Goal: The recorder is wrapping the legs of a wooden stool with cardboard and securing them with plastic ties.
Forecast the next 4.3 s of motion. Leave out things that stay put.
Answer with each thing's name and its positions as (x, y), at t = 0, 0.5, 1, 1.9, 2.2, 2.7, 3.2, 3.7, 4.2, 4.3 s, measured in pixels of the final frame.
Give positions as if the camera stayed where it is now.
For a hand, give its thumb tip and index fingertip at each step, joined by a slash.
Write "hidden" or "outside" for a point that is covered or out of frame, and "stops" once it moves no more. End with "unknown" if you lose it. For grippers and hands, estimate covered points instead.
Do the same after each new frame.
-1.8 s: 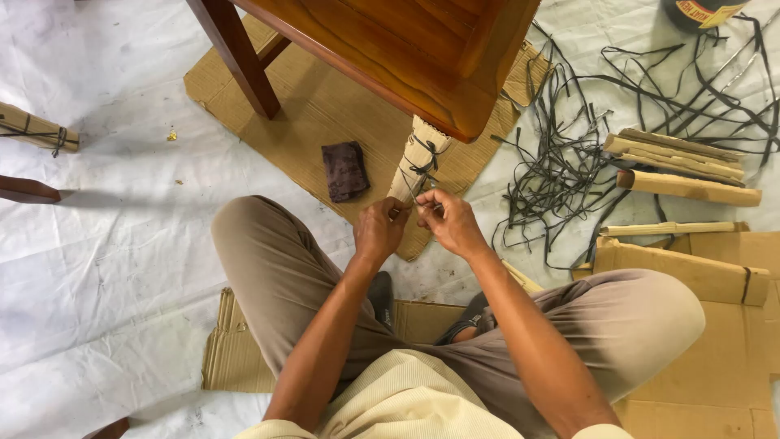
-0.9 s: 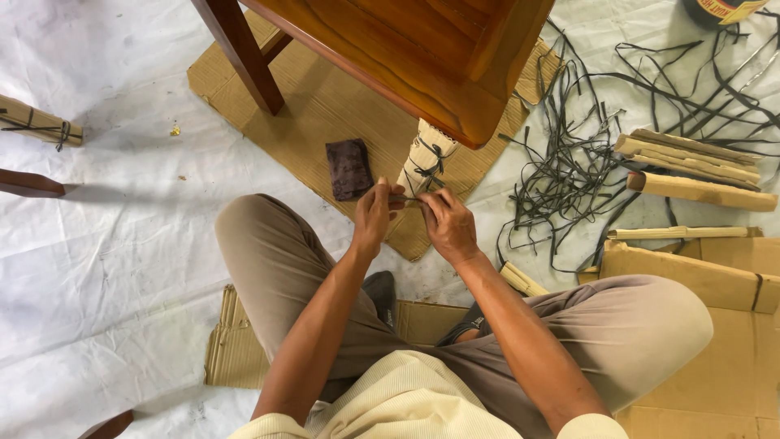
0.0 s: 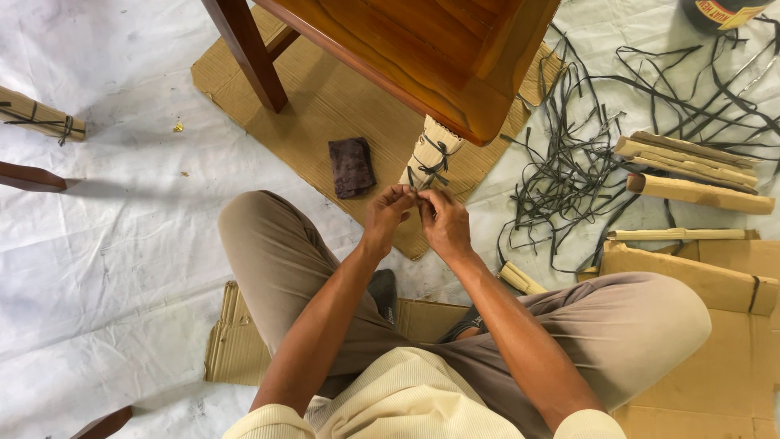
left hand: (410, 194)/(412, 192) (411, 201)/(407, 198) (399, 188)/(394, 191) (397, 194)/(411, 183) (406, 200)/(414, 193) (413, 195)/(410, 194) (414, 181)/(416, 186) stops
right hand: (422, 201)/(422, 194) (431, 202)/(430, 197) (441, 185)/(448, 183) (439, 194)/(439, 193) (429, 198)/(423, 187) (420, 194)/(419, 184) (420, 194)/(421, 186) (421, 193)/(420, 193) (421, 191)/(423, 187) (421, 191)/(422, 186)

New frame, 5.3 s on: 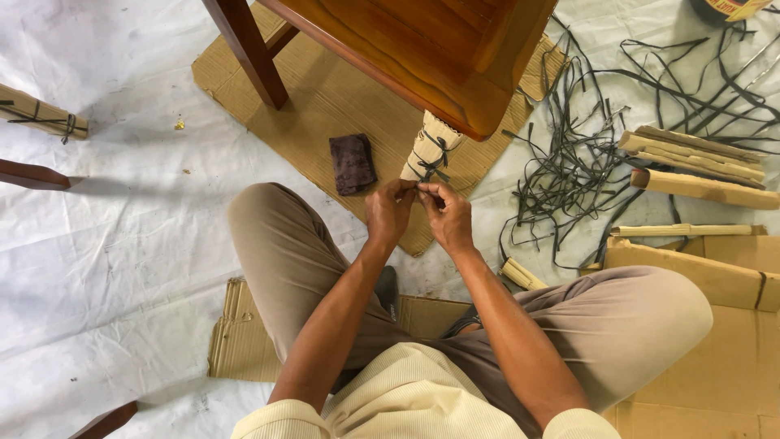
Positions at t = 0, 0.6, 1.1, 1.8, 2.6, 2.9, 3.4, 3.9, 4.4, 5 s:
black plastic tie: hidden hidden hidden hidden hidden hidden (530, 203) (527, 191) (476, 172) (454, 212)
left hand: (412, 189)/(411, 181) (417, 185)/(418, 184) (419, 187)/(420, 185) (414, 187)/(409, 154) (438, 182)/(410, 156) (433, 184)/(409, 162) (466, 211)/(463, 212) (477, 222)/(470, 218) (461, 204)/(456, 198) (438, 190)/(435, 195)
right hand: (421, 193)/(422, 186) (436, 180)/(434, 185) (434, 180)/(431, 185) (454, 181)/(448, 169) (453, 191)/(448, 191) (487, 196)/(485, 195) (526, 211)/(536, 204) (523, 194)/(530, 183) (484, 201)/(482, 189) (463, 224)/(467, 223)

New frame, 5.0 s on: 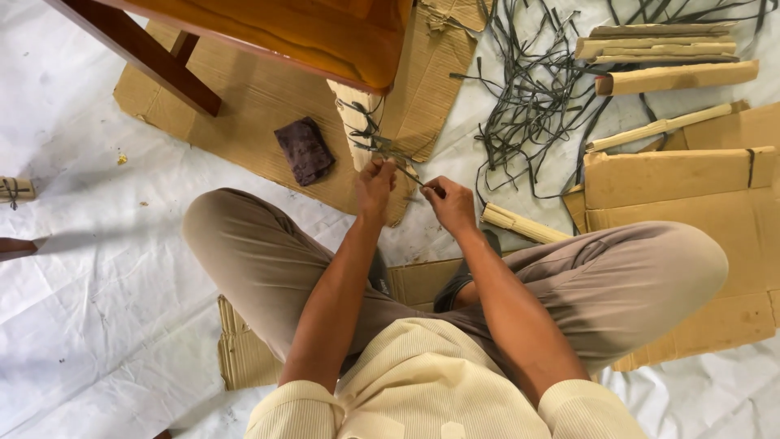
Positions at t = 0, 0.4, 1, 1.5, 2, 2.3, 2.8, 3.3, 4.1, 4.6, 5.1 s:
black plastic tie: (412, 178) (407, 190) (411, 164) (411, 162) (380, 132) (366, 149) (372, 157) (372, 161) (372, 174) (369, 165) (369, 163)
left hand: (391, 160)/(390, 166) (378, 158)/(380, 162) (370, 158)/(367, 158) (351, 122)/(355, 110) (338, 132)/(335, 132) (342, 147)/(336, 151) (363, 165)/(361, 168) (369, 168)/(367, 170) (377, 166)/(376, 170) (373, 174)/(372, 170) (369, 167)/(365, 174)
right hand: (423, 188)/(427, 187) (428, 214)/(432, 216) (426, 165)/(421, 175) (393, 123)/(390, 126) (391, 124)/(390, 120) (393, 138)/(390, 141) (388, 171)/(388, 171) (383, 176)/(386, 176) (372, 178)/(383, 172) (376, 173)/(370, 161) (381, 174)/(370, 164)

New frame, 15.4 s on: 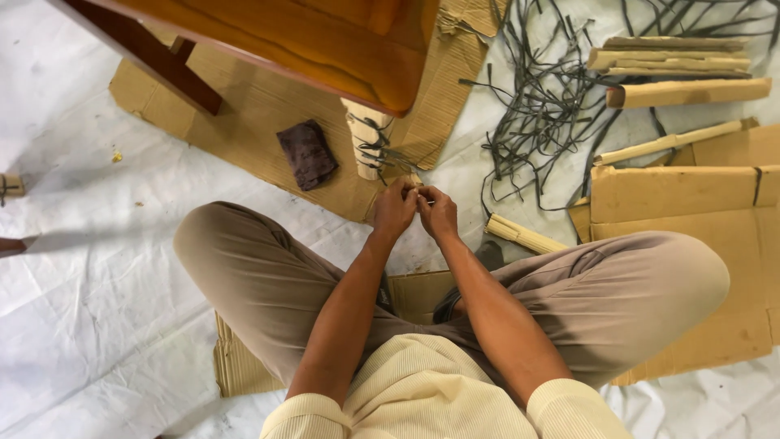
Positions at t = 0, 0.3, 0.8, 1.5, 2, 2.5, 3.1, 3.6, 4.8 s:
black plastic tie: hidden hidden hidden (507, 103) (453, 159) (441, 155) (421, 176) (423, 191) (416, 196)
left hand: (416, 189)/(412, 187) (437, 195)/(434, 196) (445, 207)/(439, 187) (444, 211)/(438, 190) (438, 209)/(432, 192) (427, 210)/(422, 196) (415, 181)/(411, 180) (419, 190)/(414, 194) (367, 141)/(376, 145)
right hand: (418, 193)/(416, 191) (452, 183)/(454, 179) (497, 131)/(507, 121) (501, 127)/(499, 110) (451, 177)/(451, 167) (444, 150)/(448, 127) (425, 185)/(420, 174) (436, 185)/(425, 189) (400, 173)/(408, 170)

